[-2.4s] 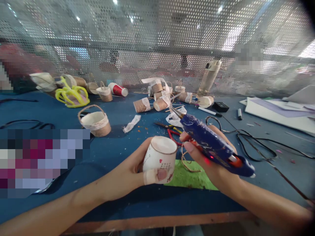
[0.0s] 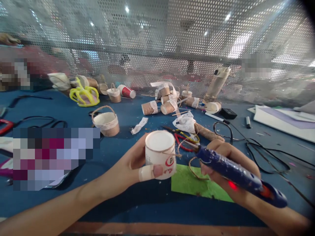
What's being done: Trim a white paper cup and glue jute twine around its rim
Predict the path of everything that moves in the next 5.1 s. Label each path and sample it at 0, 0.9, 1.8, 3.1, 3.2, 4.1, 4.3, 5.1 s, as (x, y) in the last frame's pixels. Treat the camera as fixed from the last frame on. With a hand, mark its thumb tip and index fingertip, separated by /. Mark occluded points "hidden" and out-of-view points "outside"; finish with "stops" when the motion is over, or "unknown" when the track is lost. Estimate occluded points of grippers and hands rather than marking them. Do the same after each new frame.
blue hot glue gun: (236, 174) (229, 188) (229, 188) (229, 193) (229, 194) (230, 185) (230, 190) (230, 188)
left hand: (167, 169)/(168, 139) (172, 167)/(165, 139) (167, 163)/(164, 138) (166, 168)/(163, 138) (166, 168)/(163, 138) (159, 171)/(162, 137) (160, 172)/(164, 139) (162, 171)/(164, 140)
right hand: (206, 172)/(216, 173) (204, 173)/(220, 181) (206, 166)/(221, 179) (206, 173)/(223, 183) (206, 172)/(222, 183) (206, 169)/(221, 178) stops

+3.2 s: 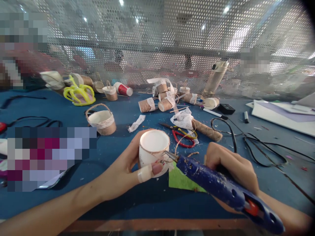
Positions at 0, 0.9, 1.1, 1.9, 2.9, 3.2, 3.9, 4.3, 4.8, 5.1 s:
white printed paper cup: (154, 153) (152, 154) (153, 155) (154, 156) (162, 155) (162, 156) (164, 159) (163, 161) stops
blue hot glue gun: (224, 189) (225, 180) (225, 185) (225, 183) (211, 162) (209, 156) (208, 153) (207, 150) (205, 147) (204, 145)
left hand: (161, 165)/(159, 135) (154, 168)/(157, 134) (154, 169)/(159, 136) (157, 168)/(159, 137) (178, 166)/(170, 143) (178, 167)/(171, 144) (178, 172)/(173, 148) (176, 174)/(173, 151) (175, 173)/(173, 153) (173, 168)/(171, 148)
right hand: (202, 168)/(217, 178) (202, 165)/(217, 173) (202, 171)/(218, 176) (203, 167)/(217, 175) (182, 163)/(193, 156) (181, 161)/(191, 156) (181, 159)/(190, 155) (182, 159)/(190, 155) (182, 158)/(187, 154) (183, 155)/(186, 153)

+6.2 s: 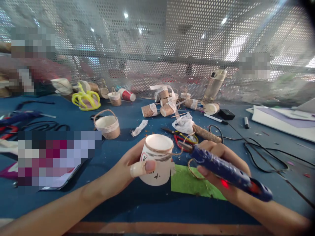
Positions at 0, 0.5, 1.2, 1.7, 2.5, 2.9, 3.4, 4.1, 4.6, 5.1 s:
white printed paper cup: (157, 159) (157, 158) (156, 157) (157, 156) (157, 157) (157, 156) (162, 161) (162, 163) (165, 166) (167, 170)
blue hot glue gun: (226, 172) (224, 181) (222, 184) (222, 180) (222, 180) (221, 173) (209, 156) (215, 151) (209, 148) (208, 148)
left hand: (156, 162)/(167, 146) (157, 165)/(166, 146) (159, 163)/(164, 143) (157, 160)/(162, 140) (159, 163)/(162, 140) (156, 161)/(162, 140) (168, 163)/(168, 146) (172, 162)/(168, 148) (173, 166)/(172, 150) (175, 172)/(174, 154)
right hand: (199, 169)/(210, 170) (201, 178)/(216, 178) (201, 172)/(217, 178) (204, 174)/(219, 177) (203, 175)/(218, 177) (201, 169)/(216, 174) (185, 171)/(192, 156) (187, 159)/(193, 159) stops

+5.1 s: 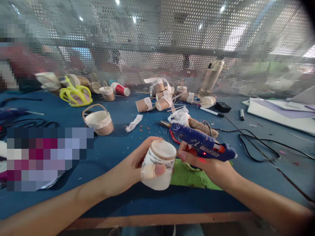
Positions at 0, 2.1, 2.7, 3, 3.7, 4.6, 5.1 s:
white printed paper cup: (159, 165) (122, 162) (139, 155) (145, 153) stops
blue hot glue gun: (201, 141) hidden (216, 159) (216, 167) (219, 173) (216, 186) (216, 183)
left hand: (166, 166)/(167, 148) (102, 144)/(145, 131) (128, 145)/(155, 137) (137, 146)/(155, 132) (148, 158)/(155, 137) (157, 160)/(155, 138) (153, 160)/(155, 141)

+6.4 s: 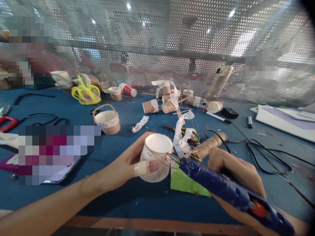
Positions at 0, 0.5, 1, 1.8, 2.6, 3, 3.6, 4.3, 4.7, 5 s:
white printed paper cup: (157, 157) (157, 157) (155, 156) (153, 159) (163, 157) (163, 159) (165, 163) (167, 167) (166, 169) (168, 170)
blue hot glue gun: (228, 194) (228, 193) (227, 179) (228, 179) (214, 167) (218, 159) (214, 155) (211, 153) (210, 153) (209, 152)
left hand: (158, 164)/(164, 144) (159, 165)/(164, 143) (156, 163)/(163, 146) (153, 162)/(165, 148) (174, 161)/(170, 145) (174, 162)/(171, 145) (177, 169)/(173, 149) (176, 177)/(176, 155) (172, 175)/(176, 152) (173, 178)/(178, 157)
right hand: (205, 167)/(221, 183) (209, 171)/(220, 183) (202, 171)/(216, 177) (201, 170)/(218, 176) (185, 168)/(193, 161) (187, 162)/(195, 157) (186, 163)/(195, 159) (185, 170)/(194, 159) (184, 167)/(193, 159) (185, 171)/(194, 160)

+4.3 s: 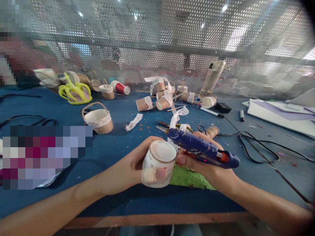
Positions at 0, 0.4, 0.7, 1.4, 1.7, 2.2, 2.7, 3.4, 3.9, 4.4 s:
white printed paper cup: (159, 163) (157, 165) (159, 166) (158, 167) (158, 165) (158, 162) (143, 157) (144, 152) (146, 153) (149, 155)
blue hot glue gun: (202, 147) (201, 146) (199, 146) (201, 148) (200, 148) (199, 147) (201, 131) (253, 152) (224, 168) (225, 180)
left hand: (167, 173)/(168, 151) (163, 171)/(168, 148) (164, 174)/(170, 153) (165, 171)/(172, 155) (167, 168)/(169, 151) (166, 166)/(169, 149) (138, 168)/(160, 142) (143, 154)/(158, 139) (143, 159)/(157, 140) (149, 168)/(159, 142)
right hand: (176, 165)/(186, 154) (176, 162)/(184, 154) (177, 166)/(185, 154) (177, 161)/(185, 153) (177, 157)/(183, 152) (177, 159)/(185, 152) (186, 137)/(192, 136) (215, 160)/(223, 155) (197, 169)/(209, 166) (199, 163)/(212, 174)

